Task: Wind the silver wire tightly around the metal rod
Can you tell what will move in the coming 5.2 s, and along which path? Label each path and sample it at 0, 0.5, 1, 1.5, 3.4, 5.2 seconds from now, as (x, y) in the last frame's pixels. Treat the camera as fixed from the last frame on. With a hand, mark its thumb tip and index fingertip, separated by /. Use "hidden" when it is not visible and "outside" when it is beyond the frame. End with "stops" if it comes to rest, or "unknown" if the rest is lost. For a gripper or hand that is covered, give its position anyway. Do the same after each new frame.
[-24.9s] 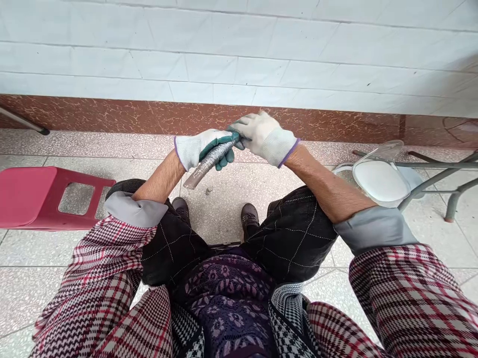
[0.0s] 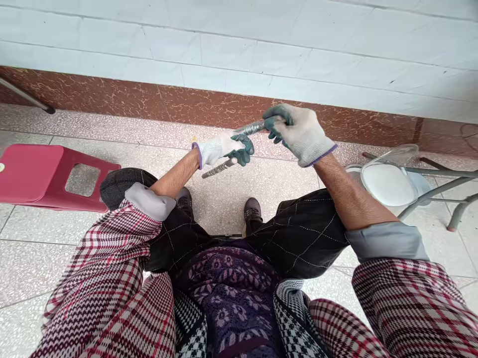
wire-wrapped metal rod: (258, 126) (235, 126) (227, 125) (225, 128) (252, 139) (258, 85)
right hand: (267, 125)/(262, 123) (257, 134)/(257, 131) (245, 138)/(248, 134) (240, 139)/(248, 143) (259, 148)/(262, 146) (272, 106)/(271, 103)

